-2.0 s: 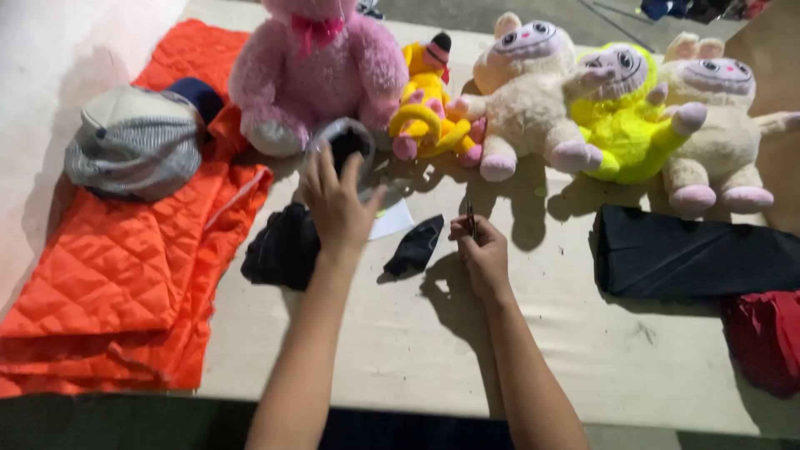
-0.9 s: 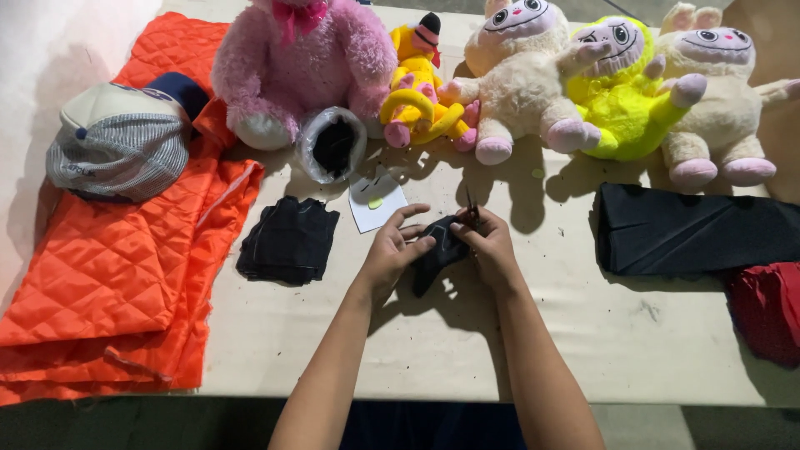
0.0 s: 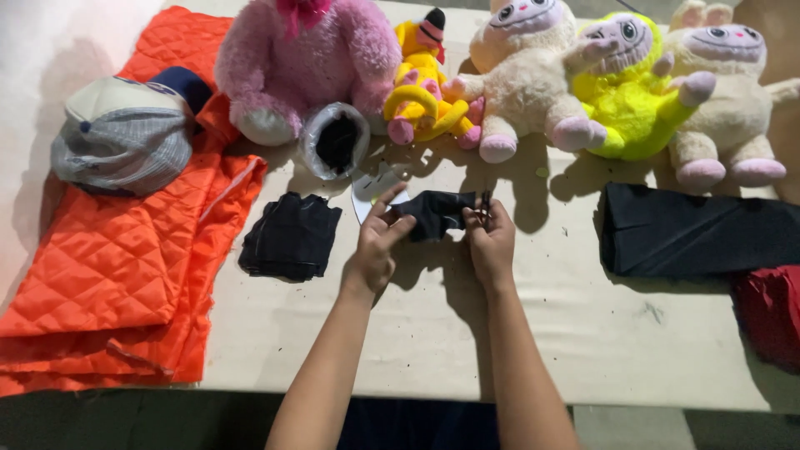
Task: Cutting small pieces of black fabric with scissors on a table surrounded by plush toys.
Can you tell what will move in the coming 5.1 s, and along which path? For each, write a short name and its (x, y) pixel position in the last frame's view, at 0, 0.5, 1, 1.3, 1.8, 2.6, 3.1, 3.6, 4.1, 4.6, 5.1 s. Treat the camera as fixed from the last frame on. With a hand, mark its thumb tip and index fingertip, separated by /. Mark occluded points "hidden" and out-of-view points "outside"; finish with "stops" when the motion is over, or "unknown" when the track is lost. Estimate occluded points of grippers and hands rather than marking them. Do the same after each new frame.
small black fabric piece: (434, 212) (434, 220) (432, 222) (431, 222) (431, 227) (417, 223) (418, 217) (422, 210) (409, 211) (401, 206) (403, 206)
black thread snips: (485, 206) (479, 212) (473, 212) (467, 215) (477, 213) (464, 217) (464, 217) (473, 209) (465, 210) (447, 225) (438, 230)
left hand: (410, 219)/(401, 184) (414, 218)/(415, 192) (409, 223)/(418, 202) (409, 210)/(413, 192) (417, 219)/(419, 199) (423, 230)/(433, 217) (433, 237)/(440, 222) (437, 227)/(442, 210) (428, 216)/(422, 196) (415, 209)/(410, 188) (419, 213)/(408, 185)
right hand: (470, 209)/(472, 208) (456, 217)/(458, 221) (450, 216)/(456, 226) (452, 218)/(453, 227) (458, 217)/(457, 224) (448, 227)/(447, 224) (451, 227)/(449, 225) (455, 218)/(453, 214) (462, 217)/(447, 211) (457, 220)/(433, 223) (447, 225)/(426, 231)

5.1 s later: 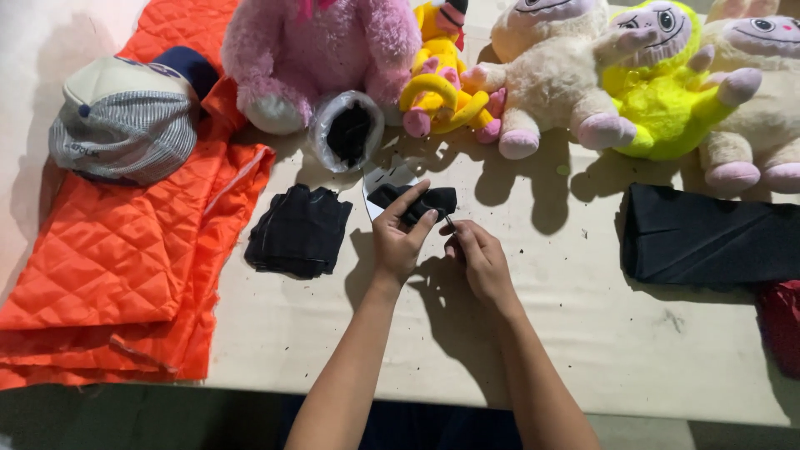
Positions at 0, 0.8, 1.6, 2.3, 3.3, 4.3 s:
left hand: (435, 211)/(424, 180) (447, 221)/(425, 182) (446, 218)/(418, 172) (431, 211)/(399, 163) (444, 236)/(432, 177) (442, 237)/(429, 174)
right hand: (462, 224)/(440, 229) (461, 220)/(444, 241) (461, 221)/(446, 243) (458, 224)/(441, 244) (461, 230)/(456, 260) (463, 233)/(458, 263)

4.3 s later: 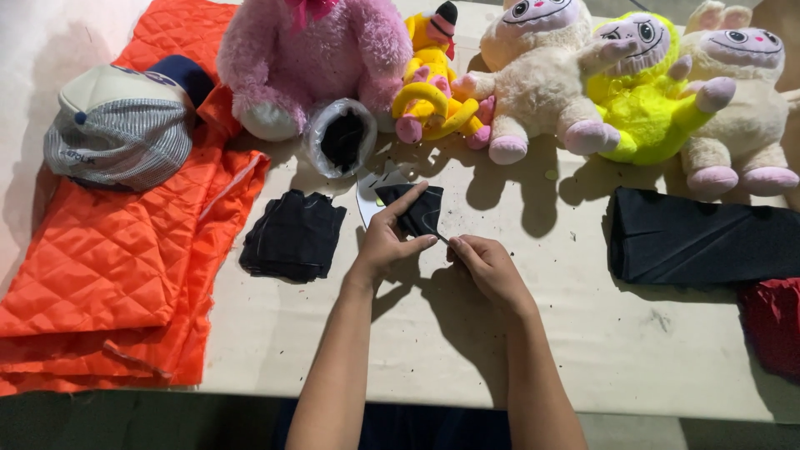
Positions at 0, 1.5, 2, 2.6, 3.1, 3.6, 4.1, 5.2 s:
small black fabric piece: (416, 209) (421, 212) (424, 212) (424, 213) (422, 212) (445, 230) (438, 243) (441, 232)
black thread snips: (446, 243) (441, 243) (441, 240) (442, 243) (443, 239) (483, 222) (485, 223) (481, 218)
left hand: (435, 239)/(423, 179) (440, 244)/(428, 178) (442, 246)/(425, 175) (443, 249)/(423, 177) (443, 249)/(422, 176) (461, 270)/(450, 184) (401, 203)/(439, 196) (437, 232)/(430, 192)
right hand: (456, 235)/(452, 265) (450, 237)/(446, 262) (450, 237)/(445, 260) (451, 237)/(444, 264) (454, 233)/(443, 259) (455, 236)/(460, 241) (461, 231)/(460, 223) (455, 228)/(455, 222)

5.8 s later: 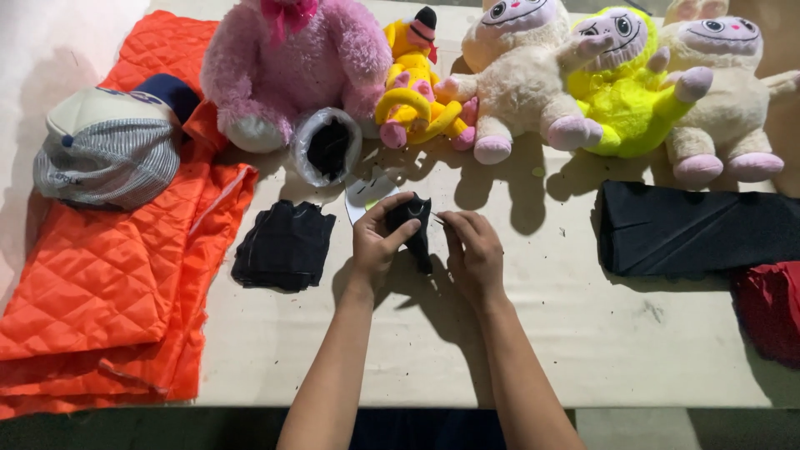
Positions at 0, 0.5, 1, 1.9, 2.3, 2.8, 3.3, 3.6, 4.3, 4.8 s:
small black fabric piece: (411, 228) (414, 230) (419, 240) (421, 245) (422, 242) (419, 236) (420, 240) (419, 236) stops
black thread snips: (441, 220) (436, 229) (442, 231) (437, 243) (437, 238) (436, 236) stops
left hand: (419, 222)/(407, 192) (427, 234)/(420, 199) (433, 244)/(432, 208) (434, 253)/(434, 212) (436, 249)/(432, 205) (431, 241)/(423, 197) (436, 248)/(429, 202) (433, 242)/(423, 197) (438, 239)/(423, 192) (441, 243)/(425, 192)
right hand: (448, 222)/(437, 214) (439, 229)/(438, 228) (444, 231)/(444, 233) (447, 237)/(438, 242) (444, 234)/(433, 235) stops

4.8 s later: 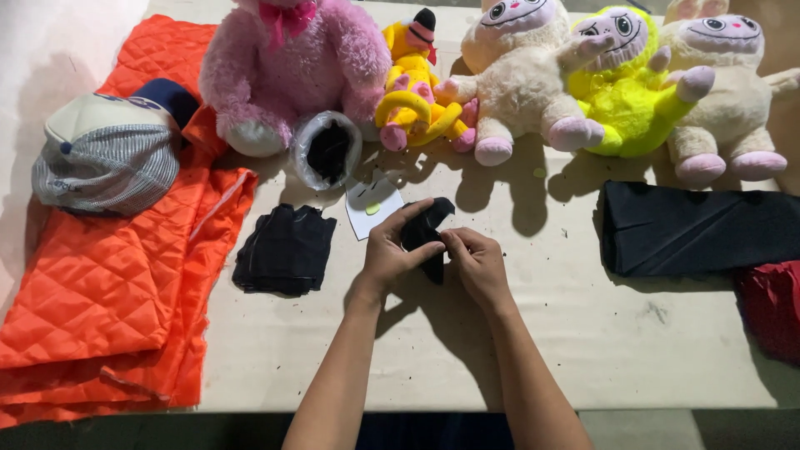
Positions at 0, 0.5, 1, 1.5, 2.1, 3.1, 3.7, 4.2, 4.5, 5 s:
small black fabric piece: (426, 235) (428, 235) (429, 235) (430, 237) (430, 238) (435, 242) (435, 242) (435, 242) (428, 247) (426, 256)
black thread snips: (440, 234) (440, 232) (441, 230) (442, 230) (442, 229) (449, 227) (448, 227) (448, 227) (472, 225) (476, 216)
left hand: (445, 248)/(428, 196) (449, 251)/(433, 196) (450, 250)/(430, 193) (452, 253)/(433, 194) (452, 255)/(432, 193) (459, 261)/(441, 195) (460, 263)/(441, 193) (457, 261)/(436, 192) (442, 261)/(429, 193) (437, 235)/(433, 203)
right hand: (447, 229)/(435, 237) (449, 231)/(437, 236) (449, 231)/(436, 238) (451, 230)/(436, 239) (450, 230)/(437, 241) (455, 227)/(442, 240) (454, 226)/(441, 241) (457, 225)/(445, 241) (481, 214)/(459, 223) (448, 225)/(450, 223)

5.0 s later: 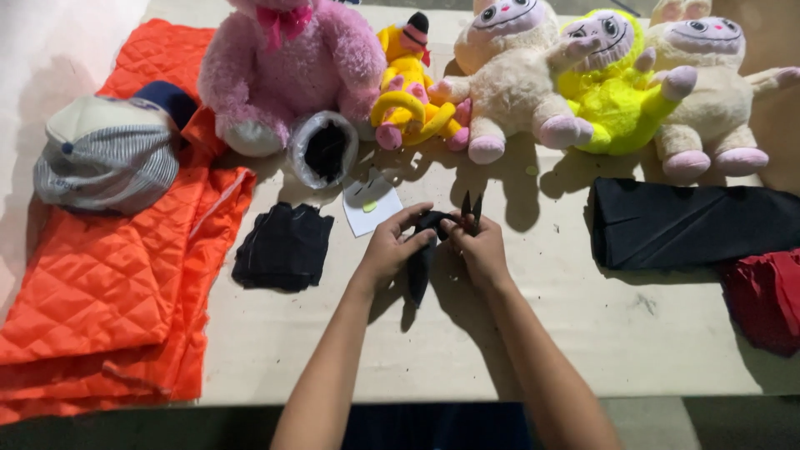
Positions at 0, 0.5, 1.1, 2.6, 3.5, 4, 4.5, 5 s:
black thread snips: (471, 214) (467, 224) (450, 225) (440, 229) (441, 228) (439, 228) (438, 229) (433, 231)
left hand: (434, 232)/(429, 201) (437, 245)/(437, 215) (426, 232)/(423, 216) (437, 248)/(437, 214) (436, 251)/(438, 215) (440, 254)/(439, 214) (441, 259)/(441, 218) (443, 259)/(440, 211)
right hand: (444, 222)/(446, 221) (444, 229)/(447, 222) (446, 223)/(447, 224) (448, 224)/(453, 247) (446, 224)/(457, 250) (444, 223)/(449, 249) stops

